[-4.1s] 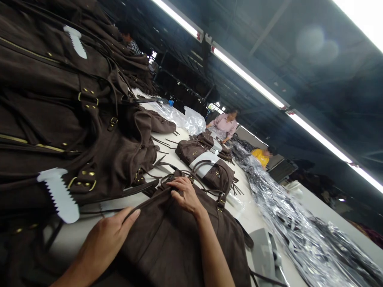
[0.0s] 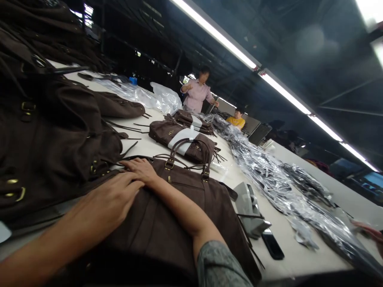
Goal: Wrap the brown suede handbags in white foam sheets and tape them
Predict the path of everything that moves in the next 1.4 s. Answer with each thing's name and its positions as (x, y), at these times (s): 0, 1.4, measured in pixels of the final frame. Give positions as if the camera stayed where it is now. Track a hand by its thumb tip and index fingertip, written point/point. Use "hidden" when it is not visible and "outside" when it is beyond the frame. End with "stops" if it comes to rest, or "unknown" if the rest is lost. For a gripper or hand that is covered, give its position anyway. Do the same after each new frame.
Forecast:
right hand: (119, 172)/(118, 163) (220, 235)/(225, 215)

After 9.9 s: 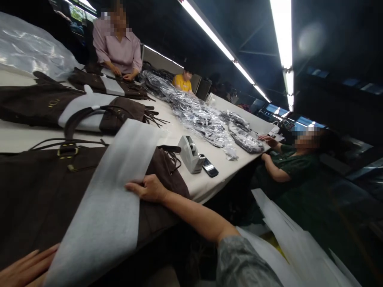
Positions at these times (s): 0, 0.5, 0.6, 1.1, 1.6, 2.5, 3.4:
brown suede handbag: (75, 199) (75, 199) (75, 199) (75, 199) (107, 186) (124, 180) (132, 174)
white foam sheet: (108, 203) (113, 202) (114, 203) (115, 203) (115, 198) (140, 183) (148, 176)
right hand: (126, 186)/(129, 189) (125, 187)/(131, 184) (129, 178)/(131, 181) (134, 174)/(134, 177) (177, 193)/(183, 191) (182, 198)/(185, 202) (193, 200)/(187, 208)

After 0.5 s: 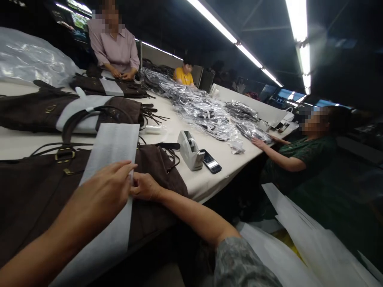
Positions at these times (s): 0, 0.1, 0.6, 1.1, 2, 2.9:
brown suede handbag: (75, 199) (75, 199) (75, 199) (99, 191) (116, 184) (125, 177)
white foam sheet: (105, 207) (104, 208) (107, 208) (108, 203) (130, 187) (139, 179)
right hand: (117, 191)/(125, 187) (121, 182)/(124, 184) (127, 177)/(128, 180) (171, 196)/(179, 193) (179, 200)/(182, 204) (191, 201)/(185, 211)

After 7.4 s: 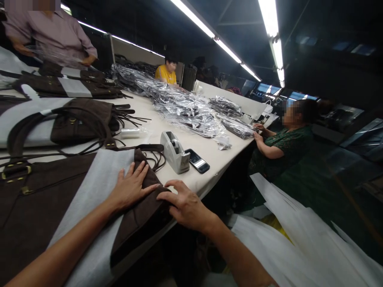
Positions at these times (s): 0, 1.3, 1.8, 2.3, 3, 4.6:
brown suede handbag: (63, 203) (30, 239) (34, 253) (40, 239) (30, 242) (30, 242)
white foam sheet: (93, 211) (102, 217) (96, 231) (93, 232) (97, 233) (91, 217)
left hand: (154, 184)/(147, 165) (151, 179)/(142, 164) (100, 178)/(69, 172) (84, 169)/(74, 178) (90, 171)/(86, 175) (69, 170)/(65, 177)
right hand: (170, 205)/(155, 200) (150, 206)/(140, 194) (156, 200)/(152, 187) (139, 184)/(136, 186) (95, 157)/(97, 172) (81, 143)/(92, 143)

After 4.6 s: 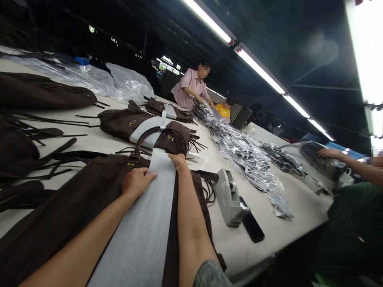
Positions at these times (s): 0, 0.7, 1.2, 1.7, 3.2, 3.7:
white foam sheet: (147, 223) (157, 210) (155, 203) (149, 218) (141, 228) (135, 243)
left hand: (156, 174)/(150, 177) (157, 183)/(152, 189) (155, 182)/(150, 189) (156, 177)/(152, 180) (152, 174)/(147, 175) unknown
right hand: (166, 154)/(170, 155) (177, 137)/(176, 139) (176, 123)/(175, 126) (171, 128)/(172, 133) (155, 197)/(152, 201) (149, 222)/(146, 219)

